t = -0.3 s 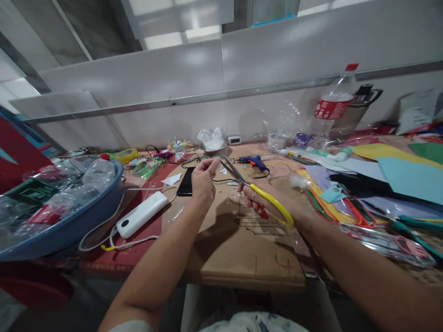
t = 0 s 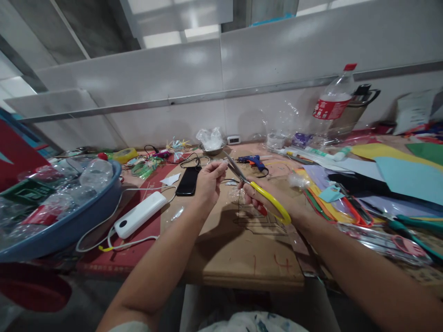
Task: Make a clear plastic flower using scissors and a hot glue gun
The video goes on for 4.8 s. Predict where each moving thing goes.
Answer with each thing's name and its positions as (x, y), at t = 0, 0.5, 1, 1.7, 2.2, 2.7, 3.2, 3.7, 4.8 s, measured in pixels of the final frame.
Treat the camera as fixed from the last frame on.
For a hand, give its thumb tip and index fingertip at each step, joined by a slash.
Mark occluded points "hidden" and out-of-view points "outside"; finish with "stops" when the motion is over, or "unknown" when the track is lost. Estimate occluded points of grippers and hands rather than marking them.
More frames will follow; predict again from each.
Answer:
scissors with yellow and red handles: (251, 184) (249, 183) (250, 183) (252, 183) (252, 185) (250, 188) (249, 187) (249, 186) (242, 193)
small clear plastic piece: (226, 162) (233, 167) (233, 167) (231, 167) (227, 171) (226, 173) (227, 170) (228, 168) (219, 180)
left hand: (230, 163)/(225, 167) (237, 167)/(231, 171) (236, 167)/(231, 171) (236, 168)/(230, 171) (233, 172)/(226, 173) (231, 176)/(223, 176) (229, 171)/(225, 172) (232, 169)/(225, 170) (224, 184)/(218, 182)
right hand: (239, 188)/(239, 190) (237, 187)/(239, 189) (238, 187)/(238, 188) (238, 188)/(243, 190) (239, 192)/(243, 192) (239, 194)/(245, 197) (237, 193)/(244, 195) (238, 191)/(243, 192) (230, 200)/(239, 203)

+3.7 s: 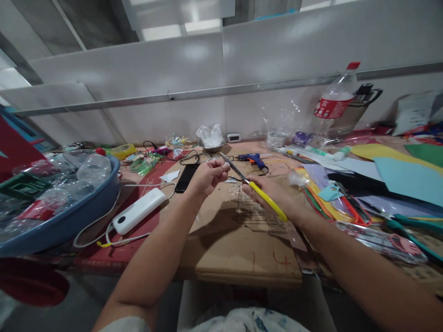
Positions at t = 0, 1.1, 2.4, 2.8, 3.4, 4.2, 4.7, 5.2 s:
scissors with yellow and red handles: (250, 184) (242, 191) (278, 163) (276, 163) (277, 164) (277, 165) (256, 176) (249, 181)
small clear plastic piece: (228, 165) (220, 177) (253, 174) (251, 174) (248, 172) (252, 173) (233, 163) (233, 163)
left hand: (232, 166)/(225, 167) (224, 182)/(219, 179) (256, 176)/(253, 178) (258, 175)/(251, 178) (253, 173)/(247, 177) (257, 175)/(251, 174) (238, 163)/(232, 165) (237, 162)/(231, 163)
right hand: (238, 188)/(243, 190) (231, 197)/(239, 201) (256, 167)/(256, 166) (253, 170)/(262, 163) unknown

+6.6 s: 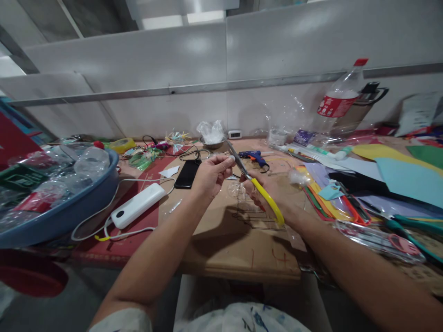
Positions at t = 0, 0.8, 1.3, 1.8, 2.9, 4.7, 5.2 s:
scissors with yellow and red handles: (252, 179) (249, 183) (263, 168) (274, 161) (246, 184) hidden (252, 179)
small clear plastic piece: (233, 160) (225, 164) (245, 179) (253, 173) (216, 150) (234, 161) (233, 161)
left hand: (238, 159)/(230, 161) (231, 167)/(223, 164) (247, 183)/(242, 182) (256, 176)/(250, 178) (220, 148)/(215, 153) (238, 159)/(233, 164) (238, 160)/(231, 165)
right hand: (241, 183)/(236, 181) (239, 187)/(243, 188) (246, 178)/(251, 167) (253, 168)/(260, 160) (234, 191)/(239, 191) unknown

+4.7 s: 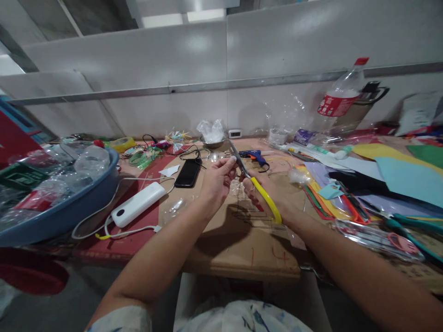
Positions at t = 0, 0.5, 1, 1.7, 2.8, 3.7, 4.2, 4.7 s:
scissors with yellow and red handles: hidden (252, 178) (251, 179) (248, 184) (277, 162) (253, 177) (245, 185) (246, 185)
small clear plastic piece: (234, 160) (233, 160) (229, 161) (224, 163) (254, 173) (226, 154) (216, 149) (215, 148)
left hand: (238, 158)/(233, 163) (239, 159)/(231, 164) (234, 161)/(227, 163) (229, 165)/(220, 166) (257, 175)/(250, 175) (231, 154)/(226, 159) (220, 147)/(215, 153) (219, 148)/(215, 154)

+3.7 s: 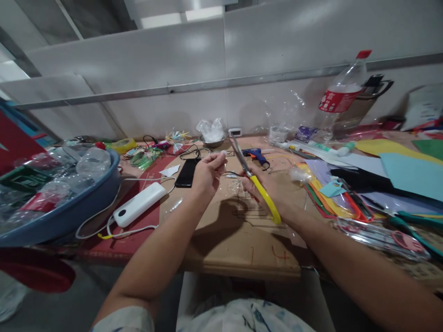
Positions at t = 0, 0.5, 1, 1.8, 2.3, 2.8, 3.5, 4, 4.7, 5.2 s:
scissors with yellow and red handles: (251, 176) (244, 184) (245, 184) (248, 180) (250, 177) (251, 177) (249, 179) (247, 178) (278, 159) (272, 158)
small clear plastic piece: (224, 153) (214, 148) (213, 147) (227, 154) (233, 157) (233, 158) (229, 160) (227, 164) (251, 172) (242, 166)
left hand: (229, 153)/(224, 158) (218, 147)/(213, 153) (217, 147)/(213, 153) (231, 153)/(226, 159) (237, 157)/(232, 164) (238, 158)/(233, 163) (235, 161)/(226, 163) (234, 165)/(225, 168) (256, 175)/(249, 176) (249, 168)/(239, 172)
right hand: (239, 180)/(241, 178) (232, 190)/(235, 189) (232, 190)/(236, 189) (236, 183)/(238, 185) (241, 178)/(235, 178) (239, 180)/(236, 180) (236, 183)/(241, 185) (235, 183)/(240, 187) (253, 169)/(263, 159) (254, 163)/(254, 159)

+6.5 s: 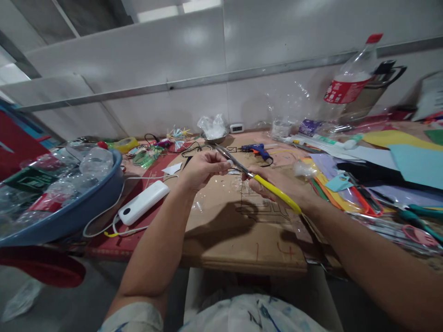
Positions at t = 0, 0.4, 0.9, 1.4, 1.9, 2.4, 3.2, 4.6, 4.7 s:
scissors with yellow and red handles: (255, 176) (253, 177) (273, 155) (280, 154) stops
small clear plastic piece: (230, 163) (228, 165) (248, 171) (253, 167) (250, 167) (250, 165) (252, 166) stops
left hand: (236, 166)/(225, 166) (235, 167)/(227, 167) (252, 174)/(242, 174) (254, 166)/(250, 168) (253, 169)/(245, 170) (251, 166)/(245, 167) (257, 167)/(250, 170) (257, 170)/(253, 167) (258, 170)/(253, 167)
right hand: (242, 185)/(249, 186) (240, 187)/(249, 186) (248, 169)/(258, 155) (256, 165)/(261, 154) (254, 164)/(259, 151) (258, 161)/(262, 155) stops

